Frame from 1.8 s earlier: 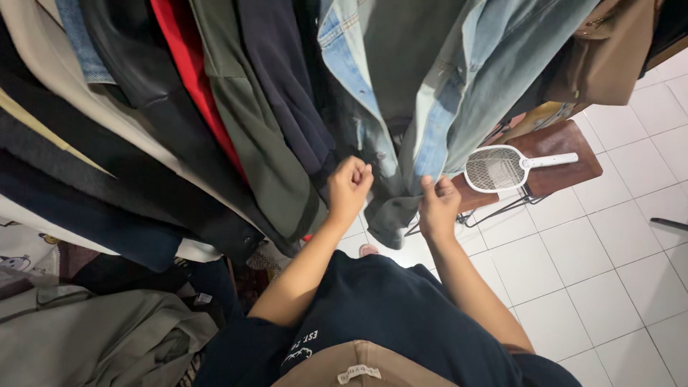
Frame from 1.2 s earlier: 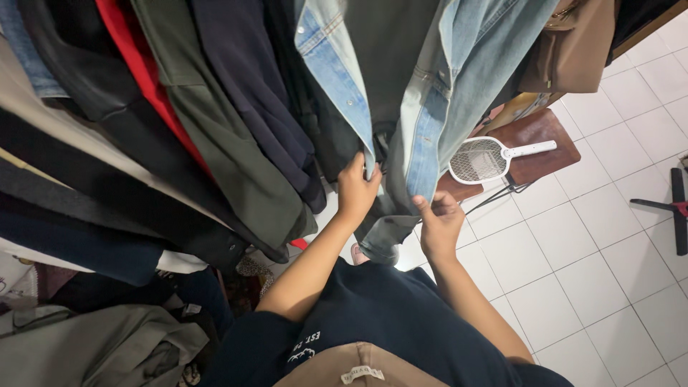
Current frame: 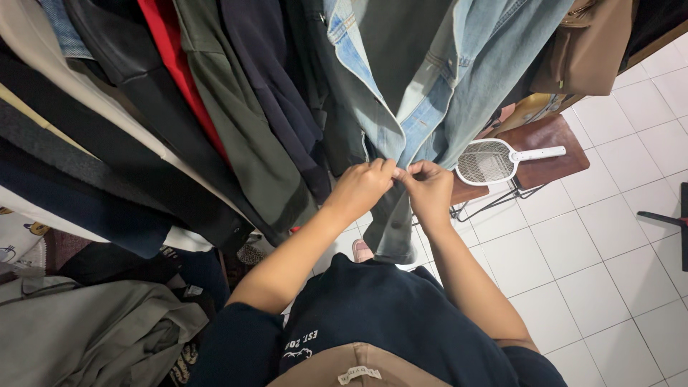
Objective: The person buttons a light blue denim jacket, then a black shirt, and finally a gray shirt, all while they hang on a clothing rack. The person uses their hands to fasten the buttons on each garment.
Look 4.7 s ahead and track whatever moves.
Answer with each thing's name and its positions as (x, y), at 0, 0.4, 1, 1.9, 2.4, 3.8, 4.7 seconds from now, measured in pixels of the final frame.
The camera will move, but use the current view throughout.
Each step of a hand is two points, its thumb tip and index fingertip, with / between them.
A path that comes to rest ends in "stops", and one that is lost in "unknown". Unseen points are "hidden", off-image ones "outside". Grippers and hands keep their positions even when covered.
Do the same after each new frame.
light blue denim jacket on a black hanger: (425, 97) (423, 97) (421, 88) (421, 84) (419, 85) (412, 85) (427, 79)
left hand: (393, 181)/(387, 172) (385, 177)/(382, 173) (383, 177)/(373, 176) (368, 172)/(369, 165) (371, 173)/(365, 168) (363, 157)/(368, 150) (383, 171)/(380, 166)
right hand: (395, 169)/(406, 176) (401, 172)/(397, 178) (382, 177)/(387, 171) (382, 165)/(383, 162) (372, 156)/(376, 159) (377, 152)/(377, 152) (384, 155)/(393, 145)

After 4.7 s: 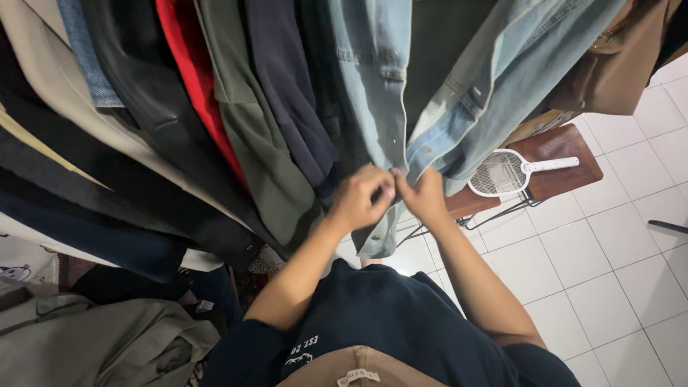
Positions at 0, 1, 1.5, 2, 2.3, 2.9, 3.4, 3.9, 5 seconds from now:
light blue denim jacket on a black hanger: (435, 97) (443, 100) (438, 92) (436, 94) (436, 96) (433, 98) (430, 93) (429, 89) (439, 80)
left hand: (393, 189)/(391, 184) (381, 149)/(382, 149) (390, 148)/(382, 147) (405, 136)/(392, 132) (391, 141)/(383, 134) (386, 156)/(391, 140) (381, 152)/(384, 144) (384, 135)/(375, 133) (379, 122)/(373, 121)
right hand: (394, 171)/(402, 160) (443, 171)/(447, 163) (414, 174)/(414, 165) (407, 186)/(403, 175) (415, 185)/(415, 177) (401, 167)/(403, 151) (400, 155)/(398, 151) (385, 147)/(387, 133) (392, 123)/(392, 113)

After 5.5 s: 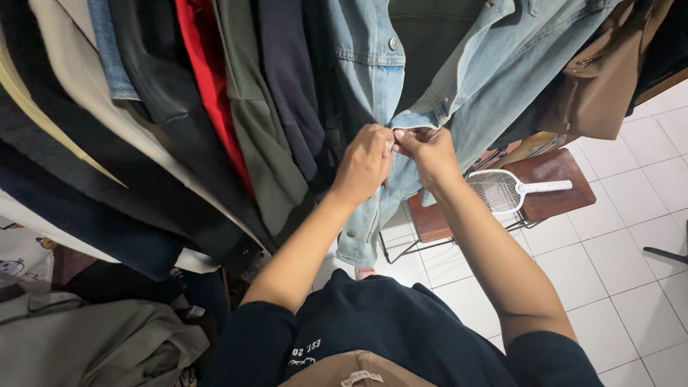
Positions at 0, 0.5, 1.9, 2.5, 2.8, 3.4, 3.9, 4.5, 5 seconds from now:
light blue denim jacket on a black hanger: (435, 102) (430, 99) (443, 80) (446, 86) (450, 84) (451, 91) (467, 79) (477, 74) (471, 86)
left hand: (388, 144)/(390, 135) (385, 141)/(373, 122) (386, 142)/(384, 143) (390, 140)/(387, 138) (391, 137)/(389, 128) (362, 158)/(362, 148) (394, 79)/(371, 49) (402, 113)/(392, 103) (412, 109)/(415, 106)
right hand: (399, 132)/(397, 132) (391, 130)/(389, 128) (387, 137)/(392, 113) (392, 132)/(399, 106) (396, 134)/(396, 125) (428, 130)/(425, 127) (427, 153)/(436, 148) (449, 98)/(452, 99) (418, 131)/(425, 127)

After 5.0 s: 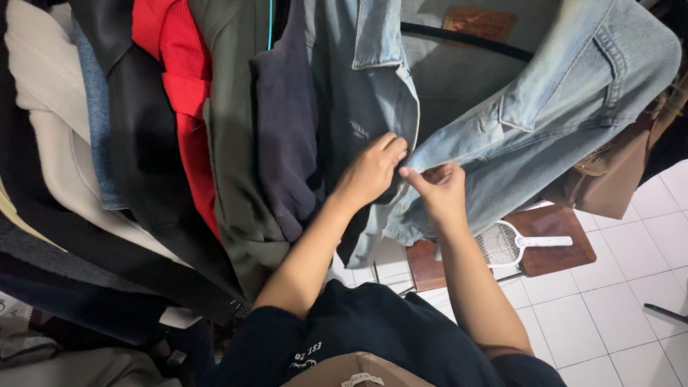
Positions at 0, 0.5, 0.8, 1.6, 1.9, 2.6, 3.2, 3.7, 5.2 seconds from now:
left hand: (399, 154)/(402, 150) (390, 144)/(392, 142) (393, 151)/(396, 149) (396, 150)/(388, 150) (389, 138)/(383, 146) (384, 135)/(374, 139) (385, 139)/(369, 124) (384, 138)/(375, 125) (398, 76)/(404, 43)
right hand: (406, 173)/(412, 169) (417, 171)/(428, 175) (416, 160)/(423, 164) (394, 162)/(407, 154) (392, 154)/(404, 144) (394, 139)/(400, 134) (402, 129)/(398, 118) (408, 132)/(398, 122) (486, 115)/(478, 113)

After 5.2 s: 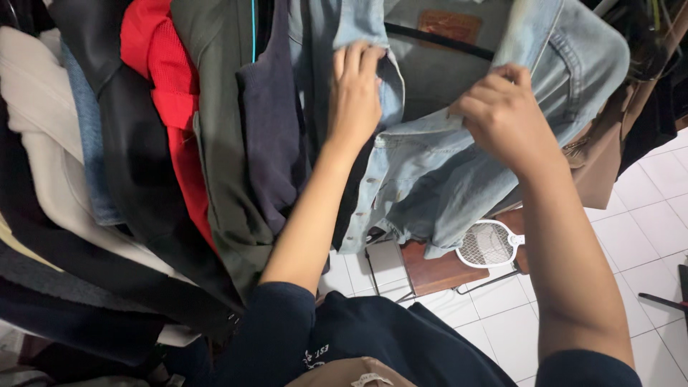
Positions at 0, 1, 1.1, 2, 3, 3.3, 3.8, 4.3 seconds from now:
light blue denim jacket on a black hanger: (451, 134) (454, 133) (455, 132) (454, 131) (443, 115) (441, 110) (446, 108) (452, 110)
left hand: (381, 83)/(384, 52) (445, 53)/(433, 45) (446, 50)/(432, 48) (448, 39)/(438, 45) (403, 67)/(398, 51) (408, 55)/(407, 46) (415, 46)/(414, 41) (421, 51)/(417, 46)
right hand: (467, 116)/(460, 114) (444, 78)/(440, 78) (443, 78)/(436, 70) (446, 68)/(439, 50) (424, 65)/(421, 43) (427, 52)/(420, 43) (430, 39)/(436, 40) (448, 38)/(446, 40)

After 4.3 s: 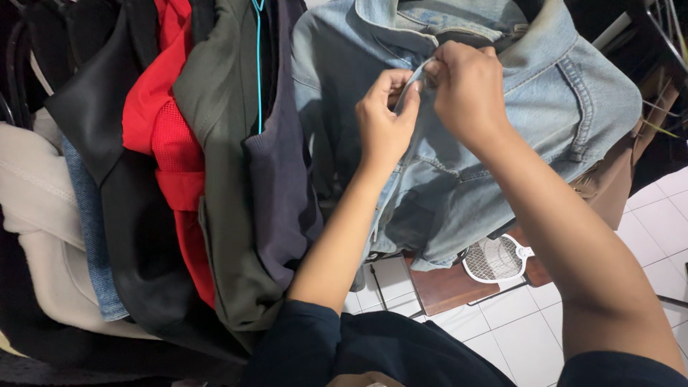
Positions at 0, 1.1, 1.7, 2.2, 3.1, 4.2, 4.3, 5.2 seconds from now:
light blue denim jacket on a black hanger: (451, 134) (453, 144) (449, 145) (447, 141) (457, 144) (433, 145) (430, 144) (304, 138)
left hand: (417, 82)/(413, 77) (420, 95)/(410, 76) (410, 105)/(408, 102) (421, 4)/outside outside/(400, 1) (469, 154)/(442, 116) (461, 165)/(436, 128) (322, 236)/(290, 186)
right hand: (442, 67)/(440, 69) (436, 89)/(436, 56) (433, 106)/(444, 65) (523, 61)/(556, 37) (476, 6)/(505, 18) (513, 160)/(525, 84) (508, 160)/(507, 84) (294, 209)/(295, 109)

